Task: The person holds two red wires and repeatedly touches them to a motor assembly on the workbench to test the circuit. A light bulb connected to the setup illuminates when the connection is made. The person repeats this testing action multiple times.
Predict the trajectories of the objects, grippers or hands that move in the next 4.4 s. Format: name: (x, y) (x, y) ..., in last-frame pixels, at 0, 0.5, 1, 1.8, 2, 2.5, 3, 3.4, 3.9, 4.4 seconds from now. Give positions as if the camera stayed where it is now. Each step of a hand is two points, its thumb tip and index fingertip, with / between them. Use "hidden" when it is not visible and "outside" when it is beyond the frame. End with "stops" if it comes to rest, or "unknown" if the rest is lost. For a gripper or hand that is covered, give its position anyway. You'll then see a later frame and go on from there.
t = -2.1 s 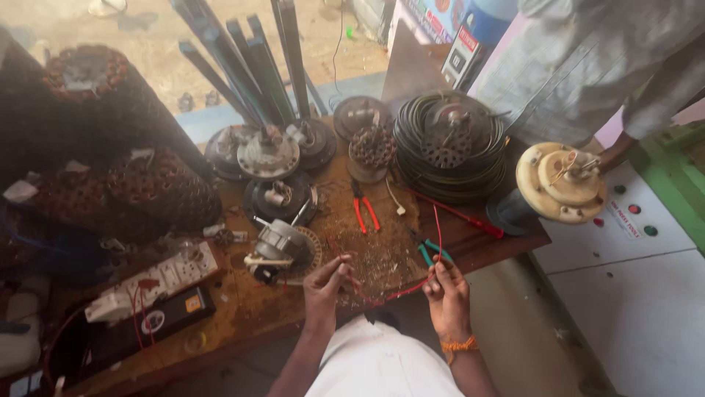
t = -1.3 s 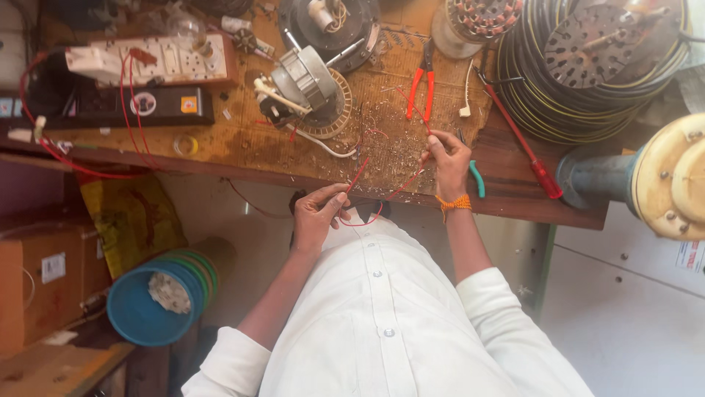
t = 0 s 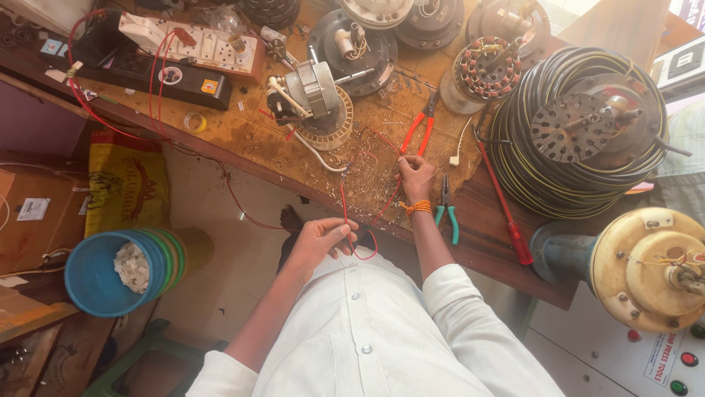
red test wire: (345, 212) (372, 209) (370, 197) (369, 191) (369, 190) (369, 189) (365, 190) (360, 192) (376, 195) (371, 189)
left hand: (347, 228)/(354, 228) (368, 219)/(377, 217) (367, 205)/(375, 204) (367, 201)/(374, 199) (367, 201)/(375, 198) (366, 201)/(374, 198) (364, 201)/(371, 199) (359, 202)/(367, 200) (372, 207)/(379, 204) (367, 200)/(374, 197)

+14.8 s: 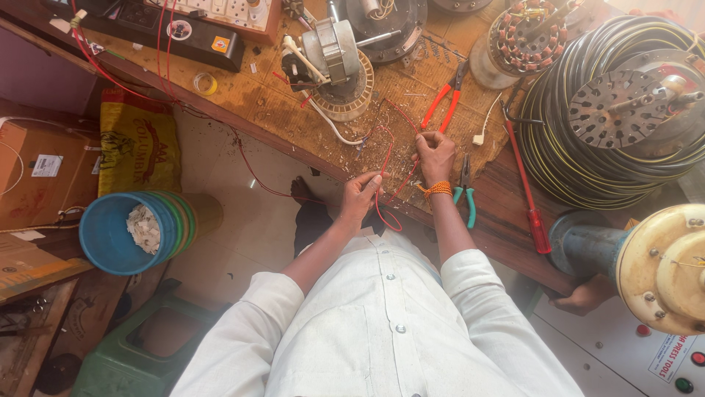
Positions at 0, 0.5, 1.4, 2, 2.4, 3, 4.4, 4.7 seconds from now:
red test wire: (384, 167) (384, 166) (385, 166) (384, 166) (384, 166) (384, 167) (400, 187) (404, 189)
red test wire: (412, 125) (411, 126) (411, 126) (415, 133) (420, 139) (417, 139) (423, 134) (459, 146)
left hand: (380, 178)/(388, 177) (379, 178)/(388, 176) (380, 178)/(388, 176) (379, 178)/(388, 177) (379, 178)/(387, 177) (379, 179)/(387, 177) (390, 197)/(397, 193) (394, 204)/(401, 200)
right hand: (419, 136)/(419, 138) (418, 137)/(419, 139) (418, 137)/(418, 139) (420, 143)/(420, 145) (425, 149)/(424, 149) (423, 148)/(423, 150) (429, 147)/(428, 145) (451, 159)/(447, 159)

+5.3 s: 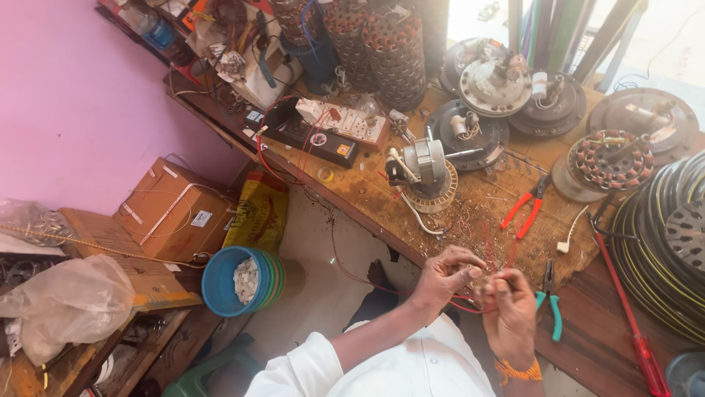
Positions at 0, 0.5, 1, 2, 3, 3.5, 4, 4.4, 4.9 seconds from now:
red test wire: (488, 256) (573, 279) (547, 294) (542, 273) (548, 298) (515, 244) (511, 265) (444, 286) (448, 296)
red test wire: (511, 258) (602, 280) (576, 300) (570, 274) (568, 307) (534, 246) (526, 263) (536, 240) (508, 227)
left hand: (479, 270)/(482, 265) (329, 145)/(330, 140) (339, 109)/(341, 107) (345, 106)/(356, 96) (347, 117)/(352, 103) (423, 270)/(439, 257) (511, 282)/(517, 279) (451, 300)/(460, 298) (452, 312)/(455, 306)
right hand: (503, 280)/(501, 276) (567, 295)/(573, 298) (540, 313)/(541, 315) (538, 289)/(538, 292) (534, 314)/(539, 317) (517, 256)/(523, 255) (522, 284)/(523, 281) (541, 239)/(541, 240) (518, 237)/(520, 231)

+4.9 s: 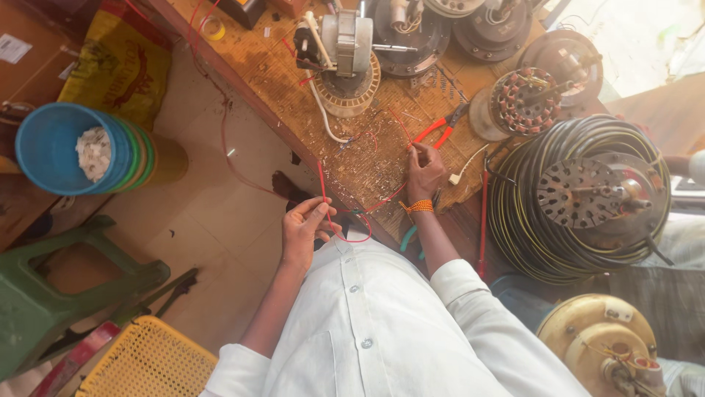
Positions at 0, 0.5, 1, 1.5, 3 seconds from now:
red test wire: (324, 190) (336, 189) (341, 184) stops
left hand: (324, 205)/(329, 201) (333, 204)/(339, 200) (339, 197)/(344, 195) (335, 195)/(340, 192) (333, 197)/(339, 193)

